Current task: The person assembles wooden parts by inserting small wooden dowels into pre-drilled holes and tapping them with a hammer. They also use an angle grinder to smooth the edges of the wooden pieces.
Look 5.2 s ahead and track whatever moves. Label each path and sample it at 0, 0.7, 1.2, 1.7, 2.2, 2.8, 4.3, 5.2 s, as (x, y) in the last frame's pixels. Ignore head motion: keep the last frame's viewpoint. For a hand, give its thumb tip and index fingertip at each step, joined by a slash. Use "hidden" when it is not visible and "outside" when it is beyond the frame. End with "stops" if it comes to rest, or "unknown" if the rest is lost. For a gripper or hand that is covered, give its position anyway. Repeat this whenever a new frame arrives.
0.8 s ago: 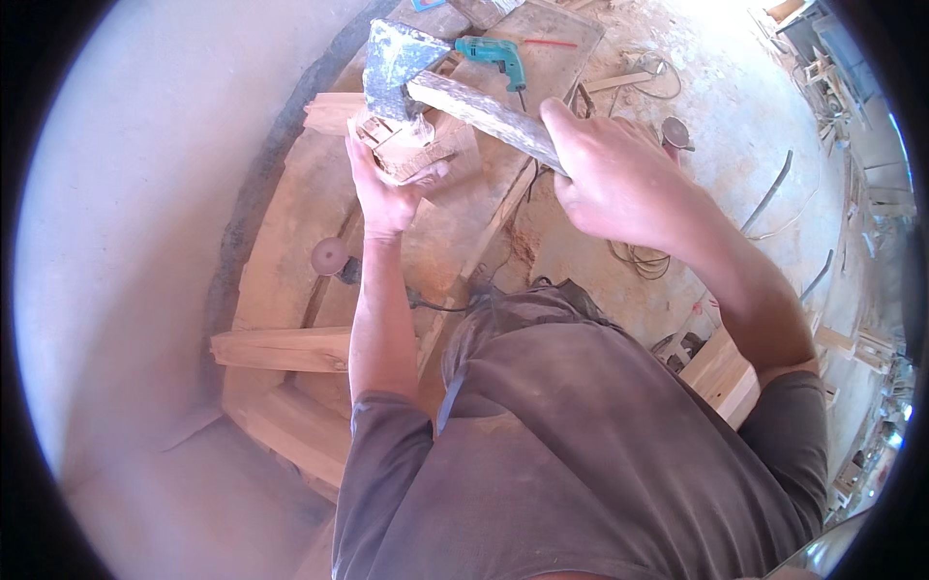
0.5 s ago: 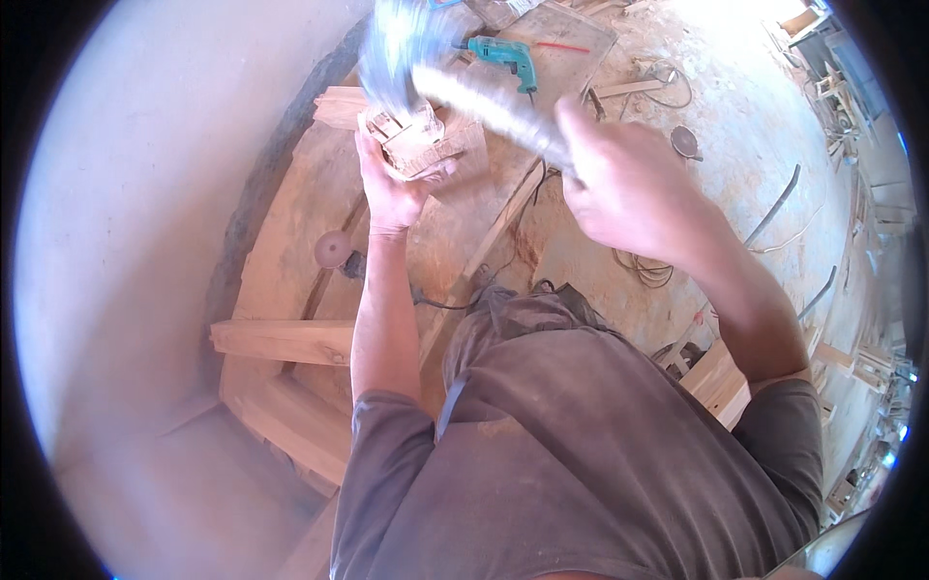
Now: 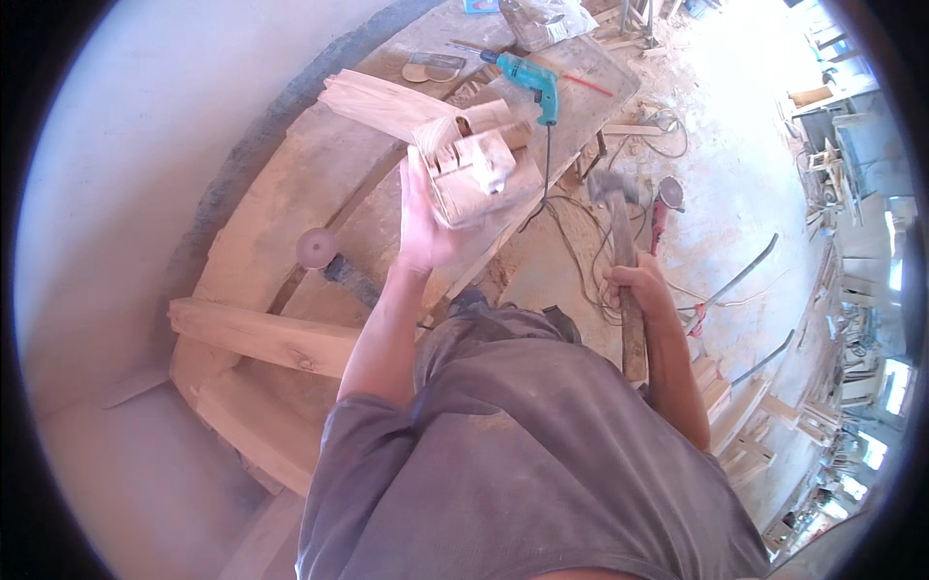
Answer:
hatchet-style hammer with wooden handle: (623, 246) (612, 196) (576, 164) (580, 175) stops
curved wooden piece with mortise and tenons: (464, 171) (490, 161) (410, 178) (420, 203) (417, 215) (440, 219) (447, 225) (408, 196)
left hand: (493, 216)/(441, 144) (454, 200)/(438, 129) (395, 194)/(419, 166) (416, 228)/(440, 208) (418, 249)/(426, 227) (442, 195)/(421, 183) (435, 188)/(413, 170) (418, 179)/(406, 161)
right hand: (609, 273)/(609, 270) (597, 199)/(597, 208) (569, 202)/(574, 204) (520, 258)/(515, 269) (501, 269)/(502, 270) (509, 258)/(511, 258) (492, 246)/(492, 251) (526, 257)/(528, 262)

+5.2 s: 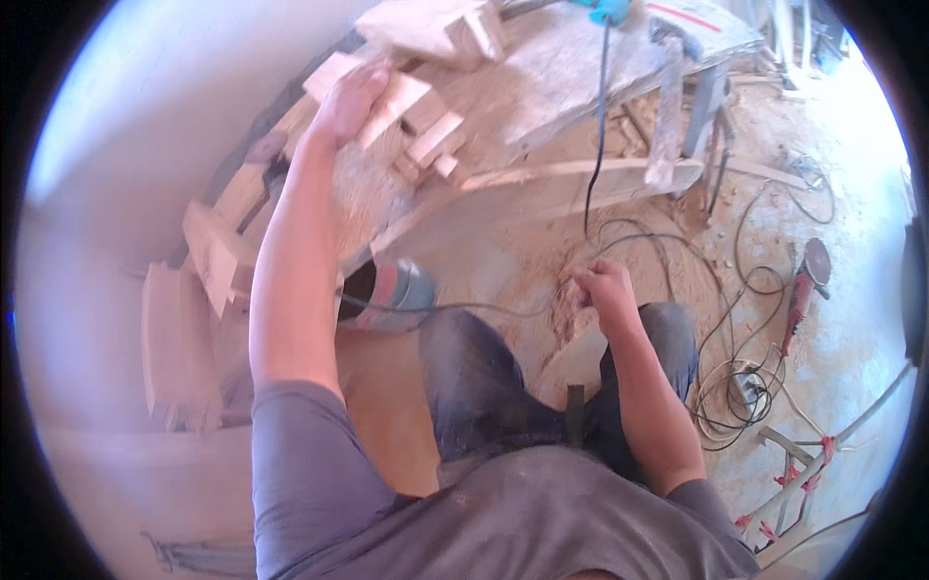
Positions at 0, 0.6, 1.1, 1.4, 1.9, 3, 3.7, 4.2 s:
hatchet-style hammer with wooden handle: (669, 96) (669, 96) (665, 63) (668, 40) (673, 64) (681, 73) (676, 46) (676, 46)
curved wooden piece with mortise and tenons: (377, 107) (382, 120) (386, 73) (371, 95) (373, 118) (358, 98) (363, 105) (366, 117)
teal electric drill: (607, 9) (607, 9) (607, 9) (607, 9) (607, 9) (607, 9) (607, 9) outside
left hand: (381, 75)/(386, 65) (397, 77)/(397, 75) (410, 90)/(399, 93) (395, 97)/(366, 84) (390, 103)/(338, 108) (385, 85)/(345, 93) (377, 96)/(336, 103) (373, 106)/(333, 111)
right hand: (574, 268)/(576, 280) (681, 152)/(714, 127) (657, 116)/(676, 99) (655, 82)/(672, 70) (643, 108)/(684, 99) (657, 119)/(679, 106) (664, 62)/(672, 66) (607, 54)/(649, 47)

